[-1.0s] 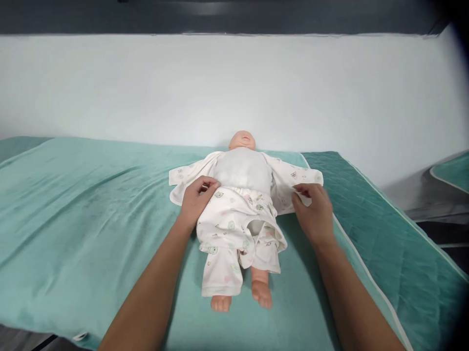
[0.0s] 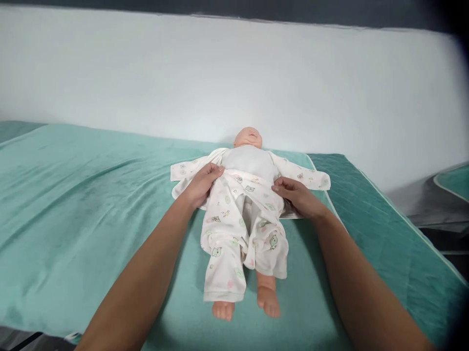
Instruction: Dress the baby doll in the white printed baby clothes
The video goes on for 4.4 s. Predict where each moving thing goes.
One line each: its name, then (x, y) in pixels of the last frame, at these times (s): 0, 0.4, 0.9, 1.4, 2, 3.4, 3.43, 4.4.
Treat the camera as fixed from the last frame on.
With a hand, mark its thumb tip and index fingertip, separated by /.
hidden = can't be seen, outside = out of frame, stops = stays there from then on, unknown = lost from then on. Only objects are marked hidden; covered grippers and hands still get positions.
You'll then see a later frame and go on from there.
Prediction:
left hand: (225, 168)/(218, 175) (223, 188)/(223, 182) (227, 182)/(228, 178) (227, 181)/(231, 174) (222, 194)/(233, 174) (221, 177)/(224, 171) (222, 176)/(226, 171) (235, 159)/(229, 163)
right hand: (274, 188)/(278, 193) (276, 195)/(276, 189) (273, 195)/(276, 186) (274, 193)/(278, 186) (276, 197)/(280, 186) (281, 191)/(280, 179) (282, 190)/(280, 179) (265, 162)/(269, 169)

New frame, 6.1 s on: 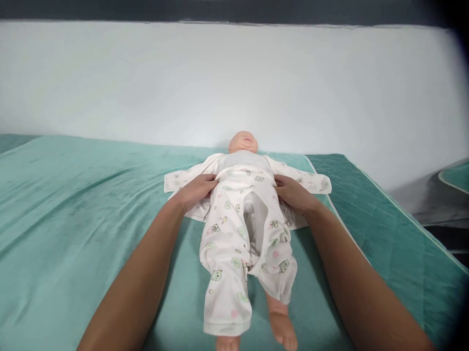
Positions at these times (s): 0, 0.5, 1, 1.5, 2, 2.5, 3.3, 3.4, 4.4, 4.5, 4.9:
left hand: (223, 185)/(221, 188) (220, 182)/(227, 177) (222, 195)/(230, 183) (223, 191)/(231, 180) (230, 191)/(234, 186) (231, 180)/(231, 180) (232, 183)/(231, 184) (232, 183)/(229, 183) (214, 173)/(216, 169) (216, 169)/(219, 168) (230, 171)/(229, 171)
right hand: (268, 193)/(269, 188) (270, 185)/(268, 180) (269, 194)/(264, 183) (265, 188)/(261, 180) (262, 189)/(257, 183) (262, 184)/(259, 179) (263, 188)/(262, 185) (263, 186)/(262, 184) (272, 172)/(271, 172) (269, 172)/(268, 172) (258, 176)/(261, 175)

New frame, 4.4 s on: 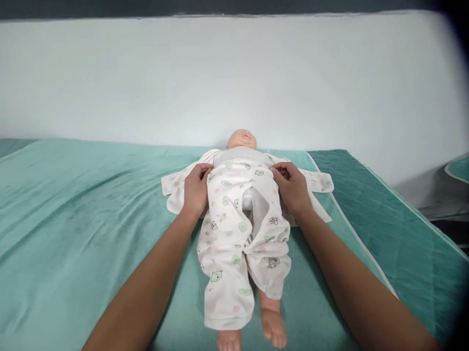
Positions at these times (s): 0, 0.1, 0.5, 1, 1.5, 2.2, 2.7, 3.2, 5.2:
white printed baby pants: (242, 238) (242, 239) (240, 241) (243, 231) (244, 229) (241, 226) (244, 225) (250, 227) (245, 227)
left hand: (213, 173)/(215, 168) (215, 168)/(219, 167) (229, 171)/(228, 170) (227, 153)/(223, 157) (226, 151)/(223, 155) (217, 163)/(225, 160) (212, 183)/(218, 182) (223, 178)/(226, 183) unknown
right hand: (273, 170)/(272, 170) (270, 170)/(268, 170) (258, 174)/(261, 173) (253, 152)/(258, 159) (256, 154)/(260, 159) (262, 159)/(252, 159) (266, 180)/(263, 177) (261, 183)/(255, 175) (260, 179)/(261, 179)

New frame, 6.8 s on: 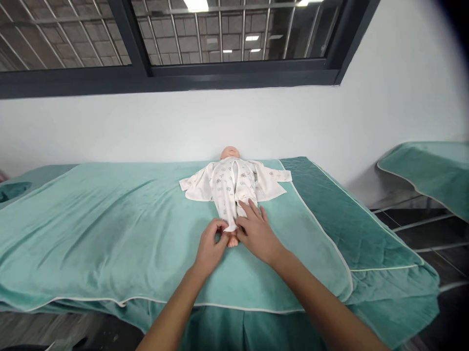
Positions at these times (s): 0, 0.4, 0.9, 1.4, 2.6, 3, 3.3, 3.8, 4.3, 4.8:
white printed baby pants: (234, 192) (236, 195) (237, 188) (237, 193) (237, 197) (236, 199) (237, 201) stops
left hand: (227, 229)/(228, 231) (223, 236)/(225, 235) (241, 219)/(245, 215) (247, 228)/(251, 227) (232, 244)/(229, 242) (223, 243)/(219, 245) (213, 212)/(215, 206) (226, 198)/(228, 190) (225, 198)/(226, 193) (213, 206)/(216, 210)
right hand: (240, 230)/(238, 232) (262, 228)/(251, 219) (258, 222)/(256, 221) (266, 228)/(265, 229) (243, 237)/(237, 233) (247, 236)/(240, 234) (265, 203)/(257, 196) (250, 203)/(248, 200) unknown

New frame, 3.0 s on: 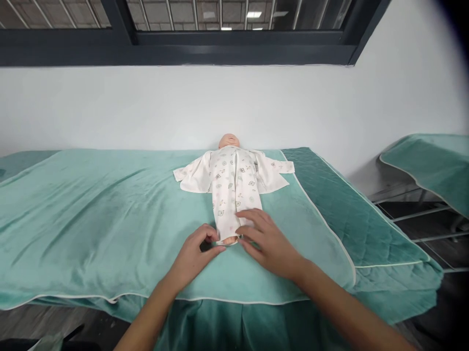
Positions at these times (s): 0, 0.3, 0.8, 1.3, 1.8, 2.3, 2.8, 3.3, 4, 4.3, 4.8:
white printed baby pants: (235, 192) (236, 193) (238, 193) (239, 193) (238, 194) (236, 201) stops
left hand: (221, 240)/(216, 241) (209, 206)/(212, 199) (224, 191)/(226, 182) (223, 191)/(224, 185) (210, 198)/(213, 203) (197, 190)/(196, 194) (196, 170)/(195, 172) (218, 154)/(220, 156) (226, 145)/(226, 148) (227, 146)/(226, 149) (231, 143)/(230, 146)
right hand: (248, 233)/(240, 231) (266, 196)/(258, 188) (250, 196)/(247, 192) unknown

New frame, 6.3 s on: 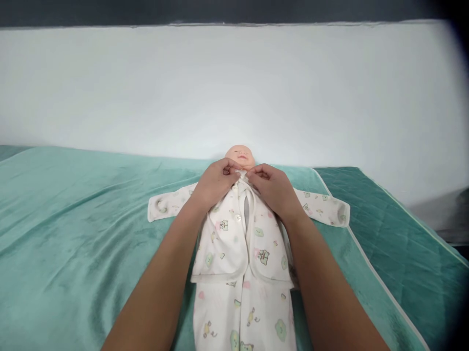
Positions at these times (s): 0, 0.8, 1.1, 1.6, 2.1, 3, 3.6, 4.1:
left hand: (240, 174)/(243, 171) (238, 188)/(238, 190) (241, 196)/(241, 193) (248, 191)/(248, 199) (251, 193)/(249, 204) (243, 206)/(244, 208) (249, 223)/(243, 225) (248, 226)/(244, 226)
right hand: (249, 174)/(248, 179) (250, 198)/(255, 194) (259, 197)/(257, 201) (259, 197)/(254, 193) (248, 205)/(250, 194) (258, 225)/(268, 232) (251, 211)/(260, 235) (251, 208)/(255, 233)

